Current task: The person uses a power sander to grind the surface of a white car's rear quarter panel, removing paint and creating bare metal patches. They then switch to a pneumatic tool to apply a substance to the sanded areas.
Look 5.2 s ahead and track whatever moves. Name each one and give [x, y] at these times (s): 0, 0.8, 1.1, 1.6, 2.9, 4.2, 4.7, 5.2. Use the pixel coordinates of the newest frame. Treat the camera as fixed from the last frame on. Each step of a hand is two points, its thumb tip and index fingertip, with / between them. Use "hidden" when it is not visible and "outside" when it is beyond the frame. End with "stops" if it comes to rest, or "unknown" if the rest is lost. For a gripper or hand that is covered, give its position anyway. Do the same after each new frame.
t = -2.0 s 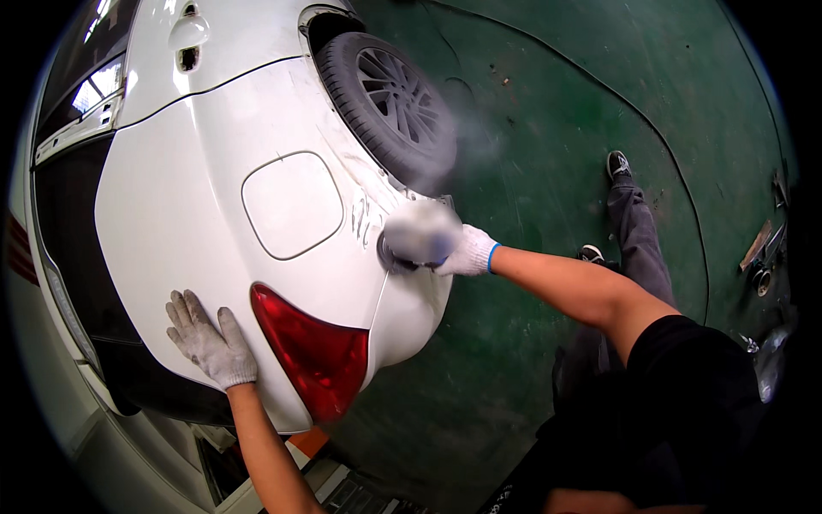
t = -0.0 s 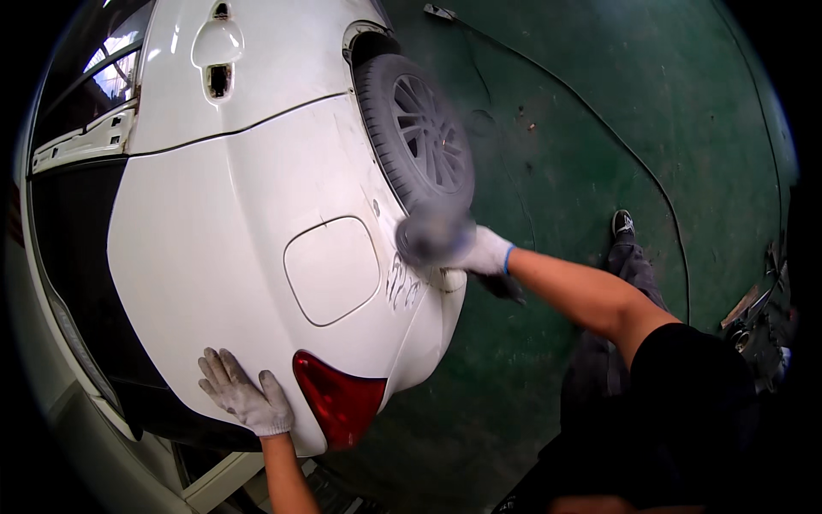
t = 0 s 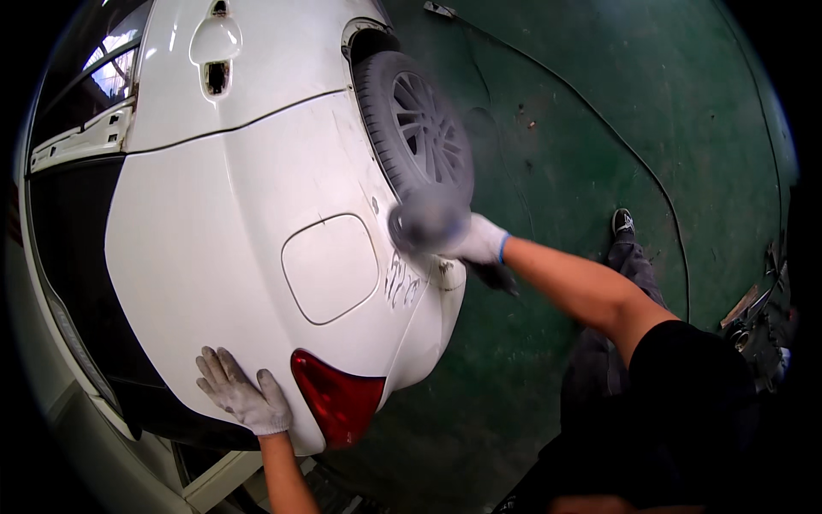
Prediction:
blue and grey angle grinder: [447, 234] [461, 255] [456, 269] [464, 259] [472, 261] [475, 268] [470, 296] [455, 297]
right hand: [434, 246]/[431, 226] [463, 294]/[459, 275] [452, 289]/[451, 273] [457, 280]/[457, 261] [465, 277]/[470, 267] [472, 289]/[477, 280] [467, 319]/[467, 290] [454, 321]/[454, 293]

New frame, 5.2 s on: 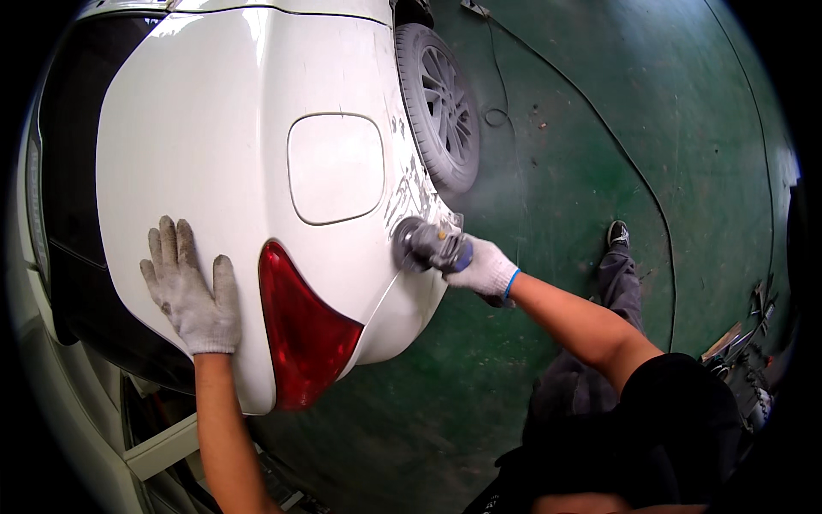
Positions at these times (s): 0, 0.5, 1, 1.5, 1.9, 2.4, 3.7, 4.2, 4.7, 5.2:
blue and grey angle grinder: [453, 253] [449, 263] [454, 224] [458, 192] [460, 168] [463, 181] [527, 107] outside outside outside
left hand: [215, 262]/[177, 222] [215, 263]/[178, 220] [215, 266]/[178, 222] [221, 270]/[181, 229] [226, 272]/[184, 234] [229, 271]/[186, 234] [245, 244]/[198, 218] outside outside outside
right hand: [450, 278]/[453, 250] [451, 279]/[454, 250] [447, 252]/[454, 224] [450, 224]/[453, 203] [448, 177]/[458, 168] [455, 205]/[459, 190] [511, 98]/[514, 111] outside outside outside

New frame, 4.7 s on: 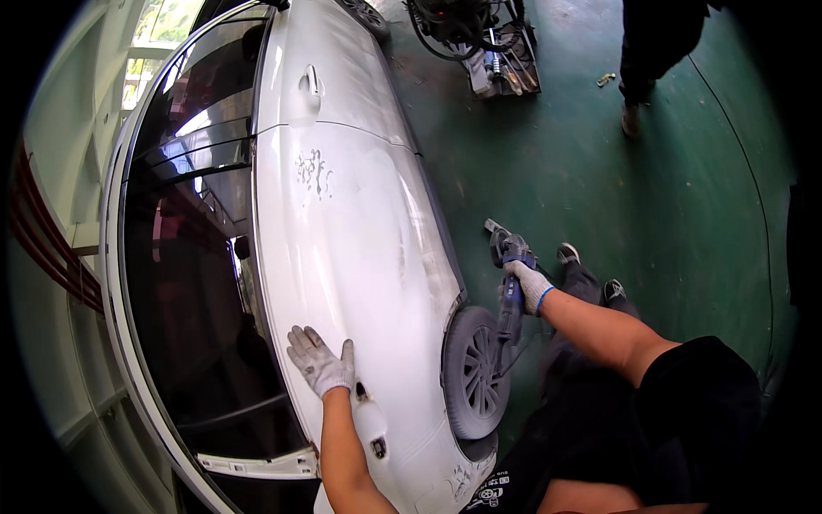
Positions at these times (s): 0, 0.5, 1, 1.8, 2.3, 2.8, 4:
blue and grey angle grinder: [515, 272] [480, 197] [498, 180] [489, 196] [393, 176] [381, 173] [442, 194]
left hand: [347, 342]/[303, 328] [368, 230]/[350, 200] [365, 188]/[351, 163] unknown
right hand: [505, 266]/[507, 276] [472, 188]/[477, 197] [491, 173]/[493, 184] [482, 187]/[482, 196] [391, 182]/[394, 179] [384, 180]/[391, 175] [437, 197]/[446, 202]

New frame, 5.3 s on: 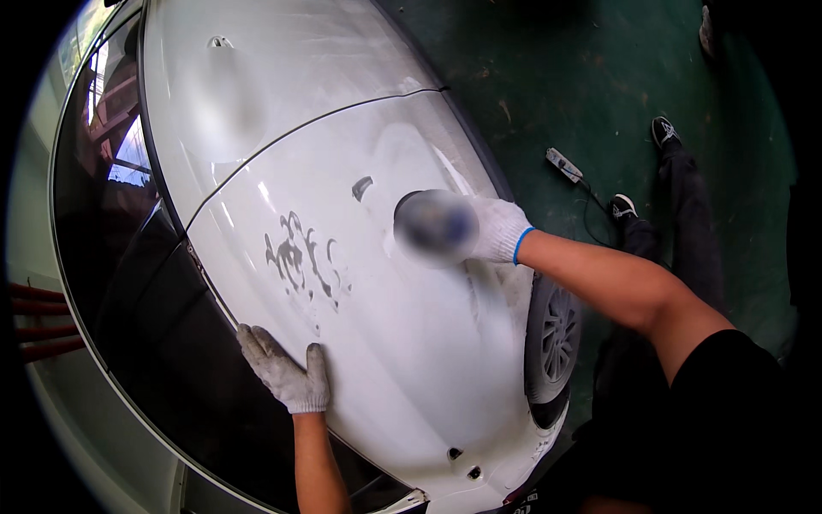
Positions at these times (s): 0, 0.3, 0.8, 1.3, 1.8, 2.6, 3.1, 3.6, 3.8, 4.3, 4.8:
blue and grey angle grinder: [452, 226] [454, 234] [454, 227] [451, 225] [448, 247] [569, 217] [600, 207] [598, 209] [602, 218] [546, 240] [466, 263]
left hand: [312, 350]/[252, 329] [317, 349]/[252, 330] [316, 349]/[252, 329] [315, 350]/[253, 328] [316, 348]/[252, 326] [447, 306]/[416, 262] [451, 345]/[424, 304] [441, 294]/[410, 251] [458, 285]/[428, 243] [369, 360]/[320, 328] [325, 357]/[280, 327]
right hand: [444, 251]/[457, 234] [441, 258]/[457, 239] [444, 249]/[455, 228] [462, 249]/[470, 219] [463, 267]/[467, 235] [565, 237]/[572, 223] [594, 224]/[596, 216] [591, 227]/[594, 218] [596, 238]/[599, 228] [545, 263]/[547, 246] [474, 284]/[481, 255]

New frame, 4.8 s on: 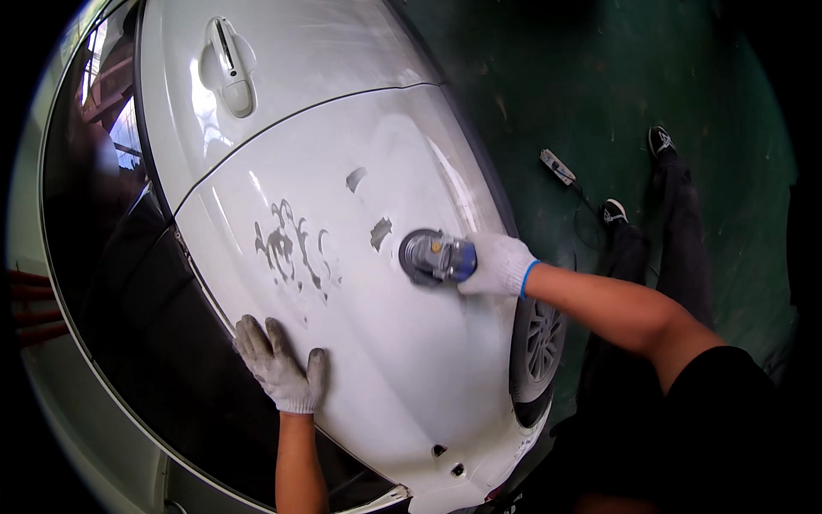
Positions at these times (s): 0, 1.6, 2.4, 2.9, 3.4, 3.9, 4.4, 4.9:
blue and grey angle grinder: [457, 260] [452, 232] [560, 224] [438, 195] [435, 189] [464, 179] [618, 140] [595, 132]
left hand: [311, 350]/[267, 318] [319, 347]/[272, 314] [416, 194]/[379, 153] [297, 290]/[246, 249] [304, 297]/[255, 255] [314, 250]/[253, 224] [422, 255]/[393, 209] [411, 248]/[380, 204]
right hand: [465, 281]/[473, 252] [460, 272]/[466, 241] [573, 227]/[579, 211] [460, 186]/[458, 159] [432, 173]/[440, 148] [457, 164]/[466, 156] [614, 102]/[615, 110] [593, 99]/[595, 110]

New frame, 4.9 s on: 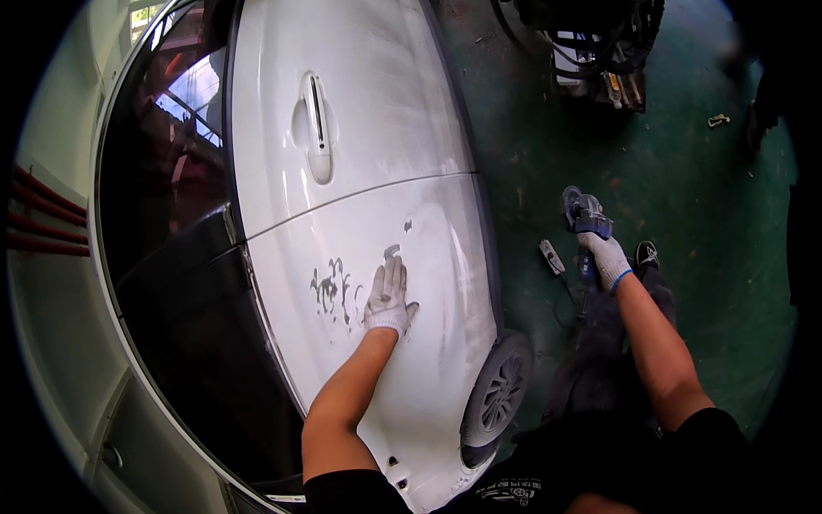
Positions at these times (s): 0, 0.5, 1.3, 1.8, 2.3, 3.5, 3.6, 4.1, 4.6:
blue and grey angle grinder: [591, 238] [491, 281] [496, 288] [526, 298] [591, 268] [542, 234] stops
left hand: [415, 304]/[401, 266] [417, 359]/[395, 324] [490, 333]/[488, 323] [526, 343]/[499, 325] [603, 294]/[570, 262] [578, 248]/[574, 260] [589, 255]/[577, 265] [584, 307]/[585, 315] [540, 287]/[542, 292]
right hand: [581, 235]/[582, 241] [477, 303]/[484, 296] [447, 317]/[459, 293] [479, 299]/[491, 301] [558, 227]/[565, 240] [775, 246]/[782, 249] [766, 229]/[770, 238] [721, 180]/[726, 187] [624, 50]/[629, 60]

